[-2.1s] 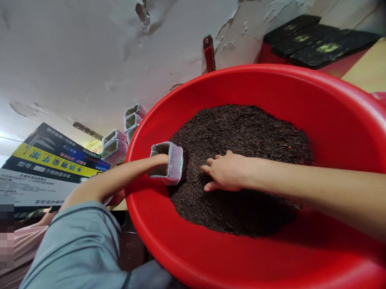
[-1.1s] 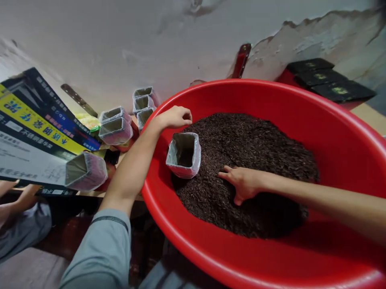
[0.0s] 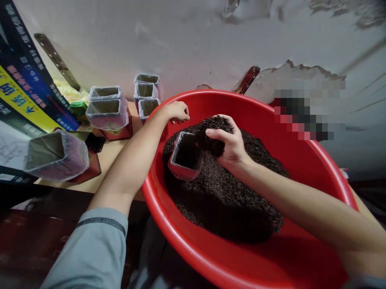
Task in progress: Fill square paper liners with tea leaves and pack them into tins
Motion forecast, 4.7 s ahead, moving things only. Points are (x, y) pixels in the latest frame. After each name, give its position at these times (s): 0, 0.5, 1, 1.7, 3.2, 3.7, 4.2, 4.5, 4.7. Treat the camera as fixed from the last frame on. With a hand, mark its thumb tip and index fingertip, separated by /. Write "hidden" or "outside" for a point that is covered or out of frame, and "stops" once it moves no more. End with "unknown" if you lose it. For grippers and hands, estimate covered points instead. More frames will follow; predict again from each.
handful of dark tea leaves: (213, 134) (202, 131) hidden hidden hidden hidden hidden hidden hidden
handful of dark tea leaves: hidden hidden hidden hidden (227, 135) (199, 126) (197, 136) hidden hidden
left hand: (187, 120)/(187, 119) (188, 119)/(189, 119) (194, 121)/(195, 121) (193, 137)/(200, 141) (200, 109)/(191, 121) (192, 123)/(187, 130) unknown
right hand: (203, 132)/(210, 115) (190, 133)/(199, 124) (212, 170)/(207, 152) (215, 210)/(205, 181) (212, 140)/(222, 127) (186, 131)/(197, 116) (189, 142)/(188, 129) (211, 135)/(210, 124) (232, 132)/(242, 127)

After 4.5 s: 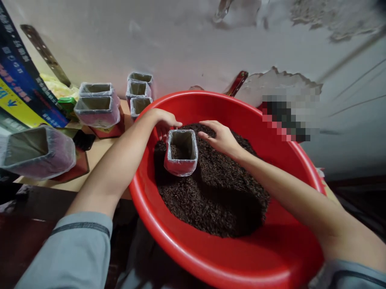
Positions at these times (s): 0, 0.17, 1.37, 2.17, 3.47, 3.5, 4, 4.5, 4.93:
handful of dark tea leaves: hidden hidden hidden (219, 146) (188, 132) (188, 132) hidden hidden hidden
left hand: (184, 126)/(177, 131) (185, 126)/(178, 131) (186, 134)/(184, 130) (189, 132)/(183, 131) unknown
right hand: (200, 134)/(200, 124) (221, 132)/(231, 128) (216, 159)/(216, 140) (217, 153)/(214, 142) (176, 136)/(179, 129) (175, 136)/(179, 129) (187, 143)/(187, 136) (227, 155)/(233, 144) (222, 164)/(225, 148)

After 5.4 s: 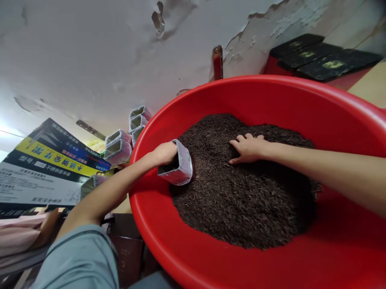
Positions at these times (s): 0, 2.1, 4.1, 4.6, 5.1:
left hand: (176, 160)/(180, 157) (161, 139)/(166, 142) (176, 171)/(178, 173) (175, 172)/(180, 175) unknown
right hand: (229, 161)/(228, 145) (239, 177)/(228, 162) (231, 171)/(236, 154) (226, 191)/(224, 168) (228, 186)/(219, 172)

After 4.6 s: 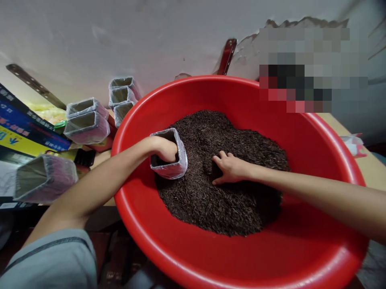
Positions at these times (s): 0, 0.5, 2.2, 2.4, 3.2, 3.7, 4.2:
red square tin with liner: (169, 154) hidden hidden (169, 155) (176, 155) (179, 153) (176, 154)
right hand: (214, 184)/(213, 163) (216, 180)/(208, 166) (223, 156)/(217, 149) (220, 165)/(213, 156) (221, 166)/(212, 157) (222, 169)/(213, 161) (221, 154)/(217, 143)

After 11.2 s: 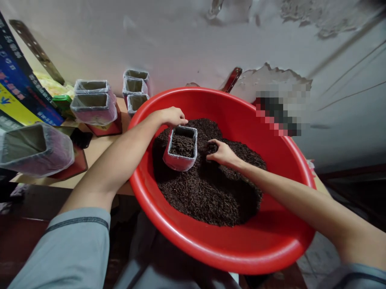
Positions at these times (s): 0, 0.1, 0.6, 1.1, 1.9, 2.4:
handful of dark tea leaves: (212, 149) (217, 141) (194, 118) (181, 139) hidden hidden
left hand: (186, 123)/(182, 127) (186, 122)/(183, 126) (178, 110)/(179, 115) (181, 102)/(182, 108) (183, 106)/(182, 112) (181, 108)/(182, 112)
right hand: (207, 157)/(206, 146) (207, 149)/(209, 138) (183, 122)/(192, 110) (174, 143)/(177, 138) (172, 147)/(171, 140) (183, 142)/(179, 129)

